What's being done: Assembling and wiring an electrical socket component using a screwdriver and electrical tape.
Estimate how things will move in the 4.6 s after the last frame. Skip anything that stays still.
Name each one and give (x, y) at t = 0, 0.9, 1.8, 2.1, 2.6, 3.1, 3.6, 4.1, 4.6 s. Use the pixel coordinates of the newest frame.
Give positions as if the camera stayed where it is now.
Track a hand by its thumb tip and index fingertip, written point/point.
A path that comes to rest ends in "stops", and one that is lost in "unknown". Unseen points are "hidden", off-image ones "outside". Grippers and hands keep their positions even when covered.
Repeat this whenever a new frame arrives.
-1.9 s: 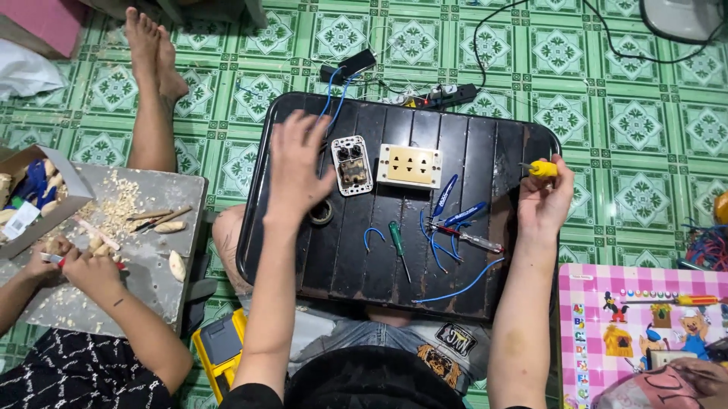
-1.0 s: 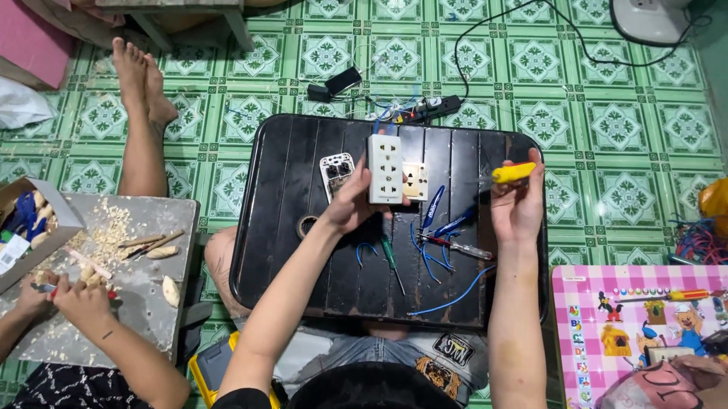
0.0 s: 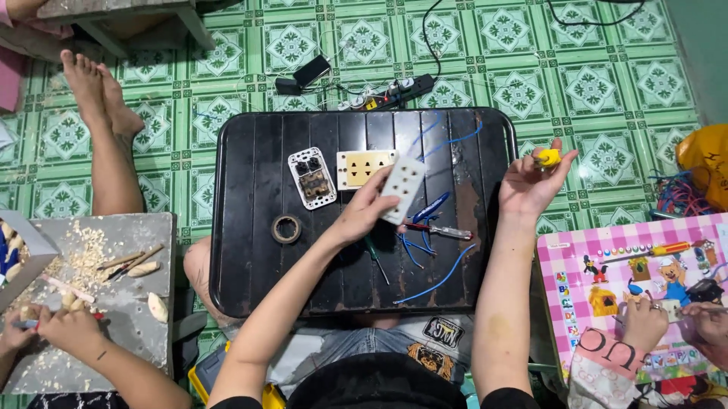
yellow and red screwdriver: (546, 159) (538, 159) (505, 161) (505, 161) (499, 160) (501, 150) (502, 149) (496, 146) (490, 149)
white outlet block with two blue wires: (403, 189) (446, 158) (440, 170) stops
open white socket with dark exposed internals: (312, 178) (312, 178) (311, 177) (308, 186) (323, 217) stops
left hand: (402, 203)/(406, 167) (431, 177)/(434, 142) (302, 212)/(297, 146) (302, 221)/(294, 157) (321, 255)/(315, 199) (328, 269)/(328, 264) (405, 227)/(415, 230) (381, 302)/(383, 286) (377, 306)/(381, 293)
right hand: (581, 152)/(561, 141) (574, 151)/(557, 141) (535, 147)/(530, 133) (534, 145)/(528, 132) (528, 147)/(528, 134) (529, 143)/(526, 131) (543, 138)/(533, 128) (534, 127)/(534, 118) (524, 126)/(527, 114)

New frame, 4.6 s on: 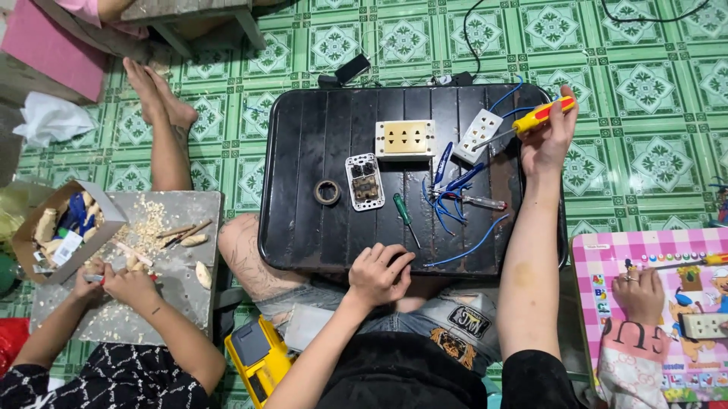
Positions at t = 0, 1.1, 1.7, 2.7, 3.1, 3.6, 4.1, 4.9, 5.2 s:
yellow and red screwdriver: (528, 124) (524, 134) (530, 134) (507, 130) (508, 136) (518, 106) (515, 100) (449, 65) (471, 54)
open white socket with dark exposed internals: (364, 182) (364, 182) (364, 182) (364, 182) (364, 182) (367, 198) (396, 158) (406, 149) (411, 152)
left hand: (408, 266)/(411, 255) (409, 290)/(408, 261) (391, 263)/(404, 247) (391, 261)/(406, 239) (396, 267)/(407, 242) (367, 232)/(365, 164) (392, 191)/(396, 132) (403, 174)/(398, 139) (397, 170)/(396, 149)
right hand: (565, 97)/(569, 87) (571, 113)/(566, 106) (579, 121)/(578, 106) (552, 123)/(564, 111) (556, 131)/(566, 120) (575, 98)/(590, 77) (547, 108)/(567, 87) (451, 116)/(489, 57) (476, 106)/(536, 54)

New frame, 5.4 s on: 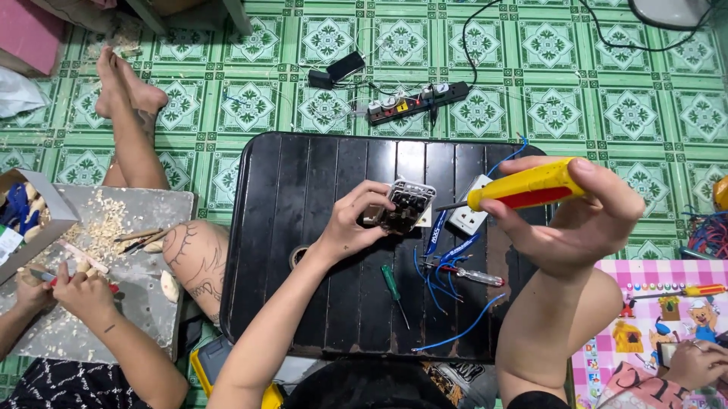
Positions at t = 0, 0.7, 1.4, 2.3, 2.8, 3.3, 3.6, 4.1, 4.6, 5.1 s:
yellow and red screwdriver: (508, 192) (549, 173) (552, 203) (517, 211) (493, 229) stops
open white socket with dark exposed internals: (406, 207) (375, 168) (371, 190) (336, 198) (330, 200) (330, 200) (330, 200) (330, 200) (329, 204) (332, 166)
left hand: (391, 228)/(390, 208) (377, 206)/(361, 160) (372, 220)/(373, 175) (337, 228)/(334, 176) (429, 281)/(433, 274) (424, 294)/(425, 284) (413, 251)/(428, 242) (359, 237)/(361, 167) (334, 230)/(330, 189) (347, 188)/(315, 133)
right hand: (487, 202)/(578, 175) (549, 152)/(622, 94) (578, 176)/(601, 159) (531, 173)/(546, 168) (529, 166)/(537, 158) (520, 175)/(515, 173) (508, 167)/(512, 165) (526, 163)/(547, 155) (532, 165)/(537, 156) (486, 169)/(520, 155)

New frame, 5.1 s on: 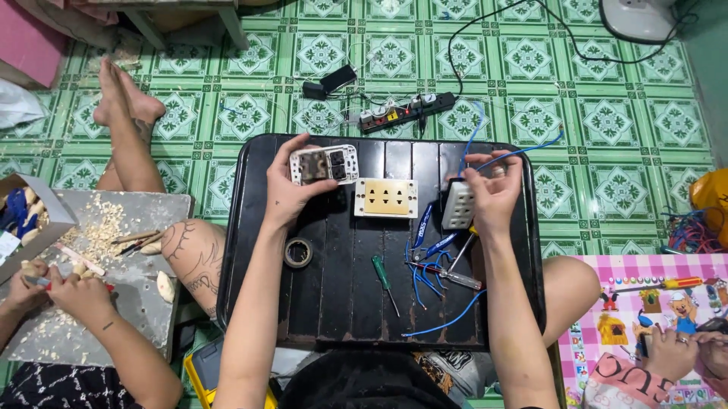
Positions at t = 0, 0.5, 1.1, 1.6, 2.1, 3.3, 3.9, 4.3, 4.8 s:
white outlet block with two blue wires: (457, 204) (441, 240) (407, 273) (403, 272) (400, 272) (420, 281) (406, 297) stops
open white socket with dark exposed internals: (324, 165) (338, 166) (325, 164) (322, 161) (324, 164) (365, 194) (366, 190) stops
left hand: (339, 186)/(308, 135) (341, 180)/(315, 155) (349, 183)/(281, 141) (346, 189)/(346, 180) (350, 190)/(349, 186) (372, 215)/(386, 218) (387, 220)/(369, 180) (385, 220)/(371, 173) (385, 220)/(377, 179)
right hand: (468, 168)/(498, 154) (432, 199)/(468, 178) (386, 245)/(401, 222) (377, 249)/(380, 228) (399, 240)/(384, 226) (393, 215)/(397, 217) (391, 215)/(399, 216) (394, 211)/(390, 213) (392, 210)/(384, 213)

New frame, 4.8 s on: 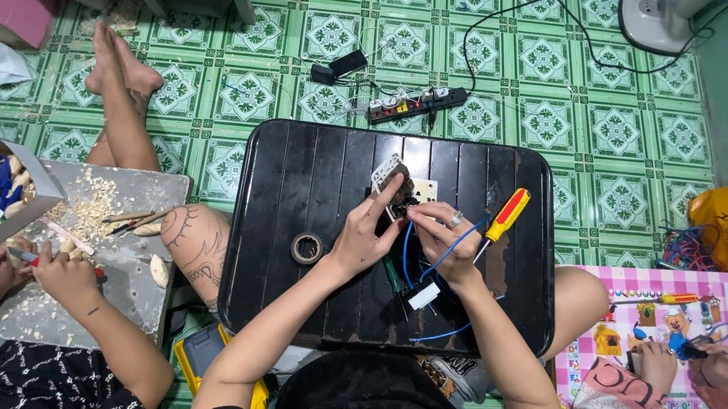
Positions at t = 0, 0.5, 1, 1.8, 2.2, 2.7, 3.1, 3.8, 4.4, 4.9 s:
yellow and red screwdriver: (498, 228) (498, 228) (498, 228) (498, 228) (494, 230) (518, 218) (522, 202) (484, 207) stops
white outlet block with two blue wires: (420, 298) (416, 292) (421, 295) (405, 278) (401, 268) (402, 271) (402, 267) (414, 276) (356, 258) (352, 183)
open white socket with dark exposed internals: (394, 187) (398, 187) (401, 186) (382, 170) (368, 163) (373, 167) (363, 165) (390, 178) (372, 158) (306, 120)
left hand: (402, 219)/(401, 175) (406, 221)/(407, 196) (404, 216)/(410, 211) (378, 192)/(384, 193) (364, 178)/(369, 181) (367, 180)/(374, 182) (364, 175)/(371, 174) (382, 191)/(387, 191) (356, 180)/(363, 181) (301, 137)/(309, 133)
right hand: (414, 209)/(407, 213) (413, 213)/(407, 216) (414, 218)/(404, 218) (470, 205)/(469, 204) (510, 196)/(532, 196) (526, 188)/(544, 170) (546, 175)/(564, 164) (505, 179)/(520, 178) (504, 177)/(520, 172) (508, 177)/(523, 169)

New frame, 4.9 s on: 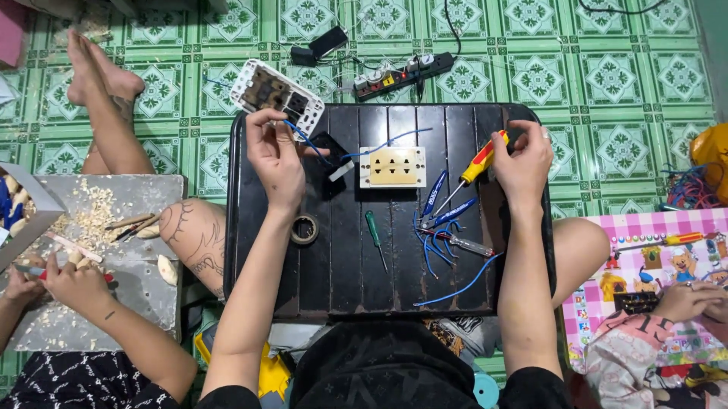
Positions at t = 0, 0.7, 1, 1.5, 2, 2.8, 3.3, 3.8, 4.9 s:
white outlet block with two blue wires: (333, 159) (316, 146) (313, 155) (311, 159) (314, 156) (313, 160) hidden hidden (308, 162)
open white socket with dark exposed internals: (278, 100) (278, 115) (272, 117) (273, 125) (270, 123) (277, 123) (304, 131) (327, 142) (344, 149)
left hand: (276, 118)/(283, 113) (273, 125)/(280, 123) (275, 131)/(282, 127) (287, 142)/(289, 138) (277, 138)/(285, 134) (286, 139)/(294, 135) (300, 142)/(307, 140) (337, 161)/(342, 161) (355, 171)/(361, 169)
right hand: (496, 136)/(511, 126) (500, 145)/(502, 140) (463, 213)/(461, 204) (451, 234)/(452, 221) (321, 239)/(325, 239) (322, 243)/(329, 237) (355, 223)/(350, 209) (367, 190)/(371, 187) (364, 179)/(369, 174)

